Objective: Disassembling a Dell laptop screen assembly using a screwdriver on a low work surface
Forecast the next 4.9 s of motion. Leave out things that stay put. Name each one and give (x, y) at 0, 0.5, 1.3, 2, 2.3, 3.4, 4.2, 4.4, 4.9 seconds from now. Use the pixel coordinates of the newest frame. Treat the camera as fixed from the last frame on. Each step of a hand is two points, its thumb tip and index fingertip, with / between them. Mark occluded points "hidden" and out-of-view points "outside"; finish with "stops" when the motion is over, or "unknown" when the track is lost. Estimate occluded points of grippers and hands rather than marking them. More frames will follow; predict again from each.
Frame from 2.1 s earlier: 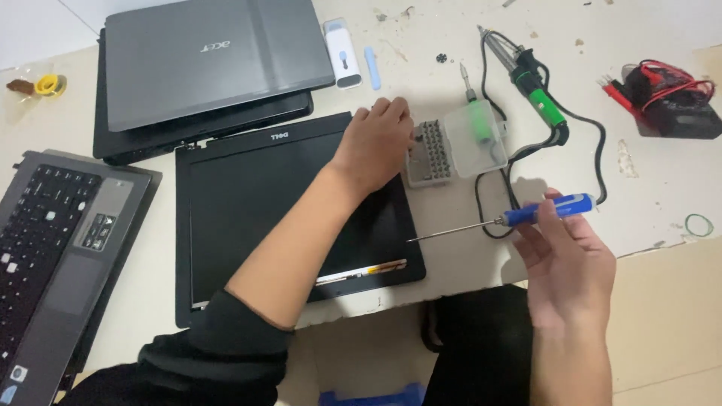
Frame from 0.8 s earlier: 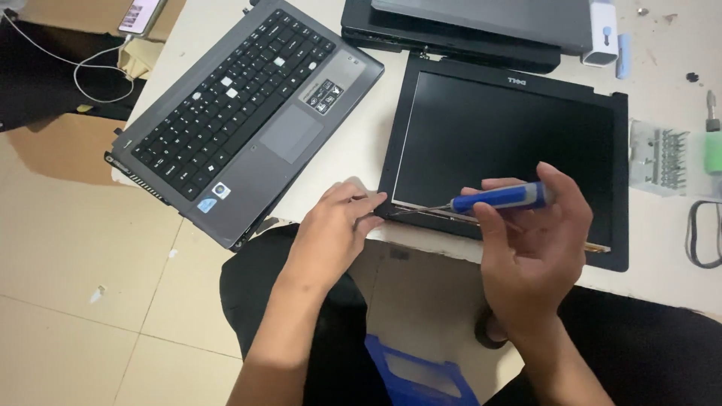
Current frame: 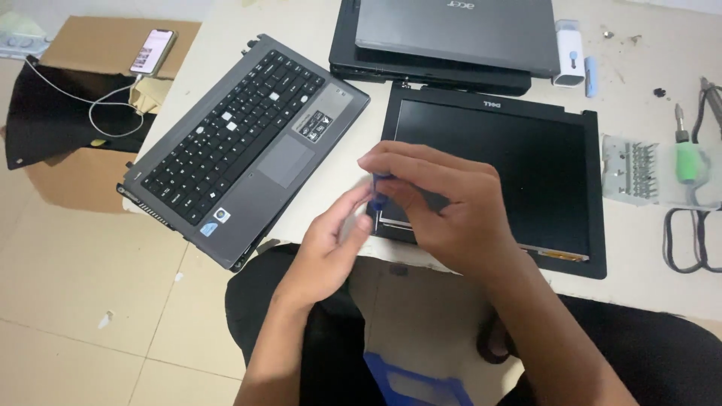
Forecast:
left hand: (366, 217)/(372, 180) (402, 211)/(391, 192) (397, 207)/(391, 185) (390, 207)/(392, 197) (381, 203)/(388, 193) (375, 203)/(397, 194) (377, 209)/(390, 196) (390, 215)/(377, 196) (394, 214)/(381, 195)
right hand: (385, 185)/(367, 164) (389, 186)/(383, 166) (383, 186)/(377, 157) (382, 193)/(366, 165) (378, 186)/(369, 159) (387, 183)/(380, 163) (383, 188)/(364, 169) (372, 194)/(362, 175) (375, 195)/(366, 162)

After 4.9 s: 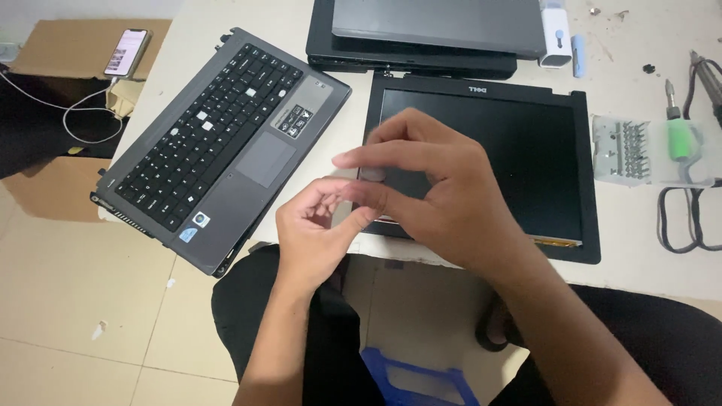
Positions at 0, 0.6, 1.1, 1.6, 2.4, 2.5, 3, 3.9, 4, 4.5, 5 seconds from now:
blue and grey screwdriver: (365, 194) (366, 199) (364, 191) (365, 190) (358, 196) (355, 199) (367, 195) (378, 191) (376, 193) (370, 198) (425, 171)
left hand: (376, 209)/(362, 191) (356, 204)/(372, 179) (369, 202)/(366, 187) (380, 204)/(365, 183) (379, 210)/(349, 196) (371, 206)/(375, 175) (352, 202)/(390, 181) (363, 199)/(377, 182) (365, 203)/(374, 183) (370, 207)/(360, 198) (359, 238)/(362, 221)
right hand: (348, 192)/(336, 157) (359, 187)/(346, 141) (356, 195)/(337, 162) (358, 184)/(346, 142) (348, 187)/(347, 145) (353, 189)/(347, 144) (358, 185)/(352, 134) (375, 196)/(366, 140) (373, 203)/(359, 155) (351, 204)/(360, 182) (439, 179)/(438, 121)

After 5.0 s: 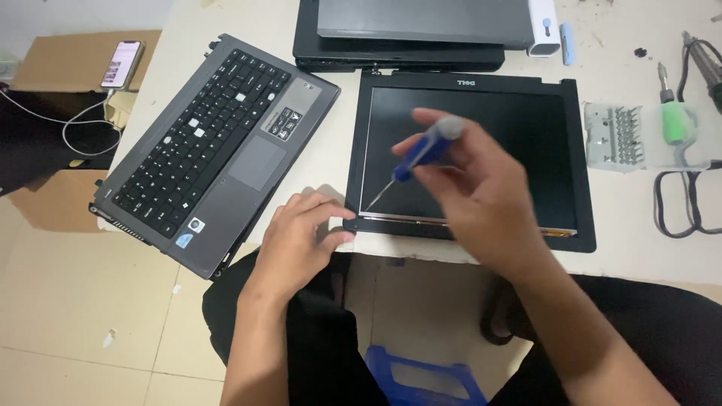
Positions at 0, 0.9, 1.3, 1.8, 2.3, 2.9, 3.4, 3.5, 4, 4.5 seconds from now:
blue and grey screwdriver: (406, 168) (618, 190) (611, 194) (610, 196) (542, 204) (424, 185) (424, 186) (424, 186) (422, 185) (502, 155)
left hand: (351, 237)/(353, 220) (337, 225)/(344, 222) (350, 222)/(339, 227) (354, 215)/(339, 226) (347, 225)/(348, 209) (363, 229)/(357, 219) (362, 229)/(357, 219) (361, 229)/(357, 221) (360, 228)/(358, 222) (358, 221)/(353, 226)
right hand: (421, 175)/(416, 118) (661, 189)/(675, 151) (659, 193)/(665, 159) (654, 198)/(662, 163) (585, 198)/(588, 165) (442, 181)/(457, 141) (443, 182)/(457, 143) (443, 181)/(457, 143) (440, 181)/(455, 140) (528, 154)/(546, 98)

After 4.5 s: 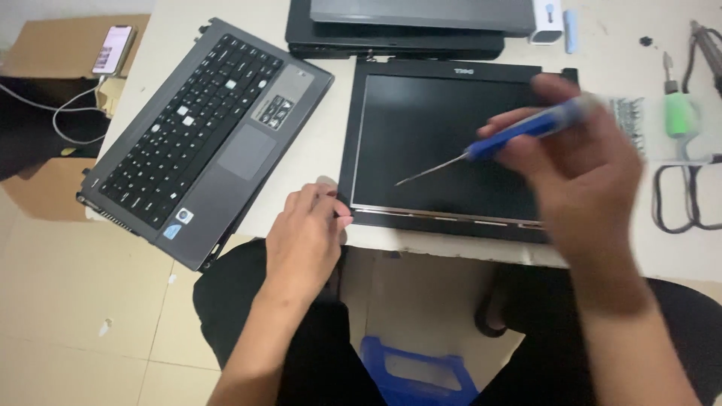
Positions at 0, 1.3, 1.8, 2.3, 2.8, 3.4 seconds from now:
blue and grey screwdriver: (487, 147) outside outside (697, 12) (656, 67) outside
black Dell laptop screen assembly: (465, 147) (465, 147) (451, 162) (451, 157) (449, 187) (428, 131)
left hand: (344, 214)/(339, 218) (609, 137)/(604, 136) (514, 92)/(509, 60) (509, 122)/(508, 83) (483, 222)/(475, 146) (465, 148)/(457, 137)
right hand: (514, 146)/(533, 87) outside outside outside (683, 49)/(685, 35) outside

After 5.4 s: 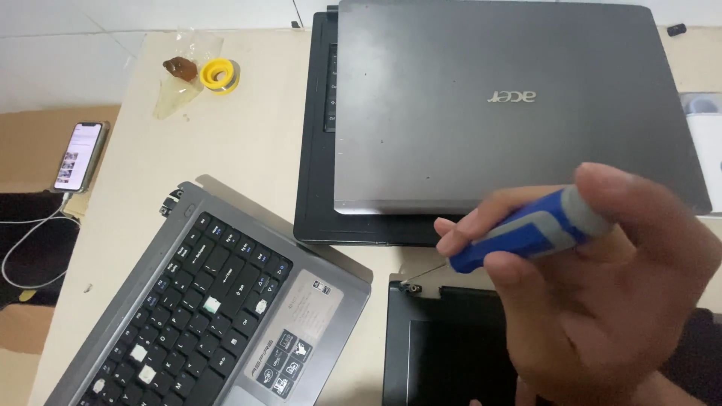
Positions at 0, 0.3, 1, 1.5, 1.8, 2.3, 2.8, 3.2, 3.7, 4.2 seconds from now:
blue and grey screwdriver: (479, 255) (469, 266) (375, 287) (423, 297) (435, 289) (431, 285) (427, 316) (414, 353) (427, 301) (430, 308)
right hand: (491, 245)/(590, 180) (472, 265)/(561, 193) (346, 288)/(327, 237) (382, 310)/(408, 231) (397, 310)/(432, 226) (391, 314)/(416, 253) (392, 335)/(409, 296) (377, 365)/(385, 345) (389, 313)/(396, 255) (394, 338)/(402, 283)

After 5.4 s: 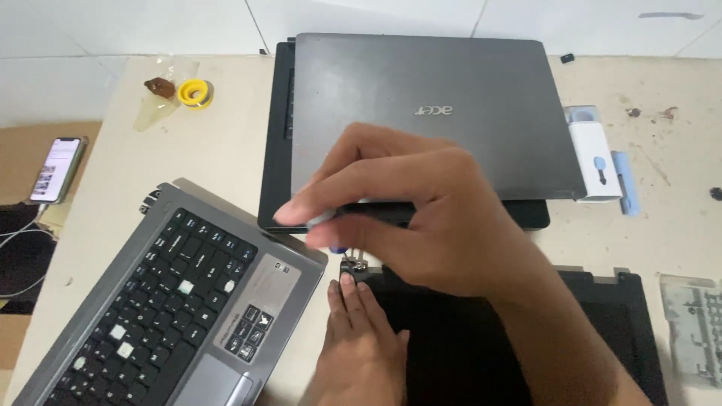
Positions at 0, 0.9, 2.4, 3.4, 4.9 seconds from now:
right hand: (308, 233)/(287, 213) (308, 231)/(281, 192) (320, 227)/(295, 210) (316, 242)/(311, 220) (327, 247)/(293, 218)

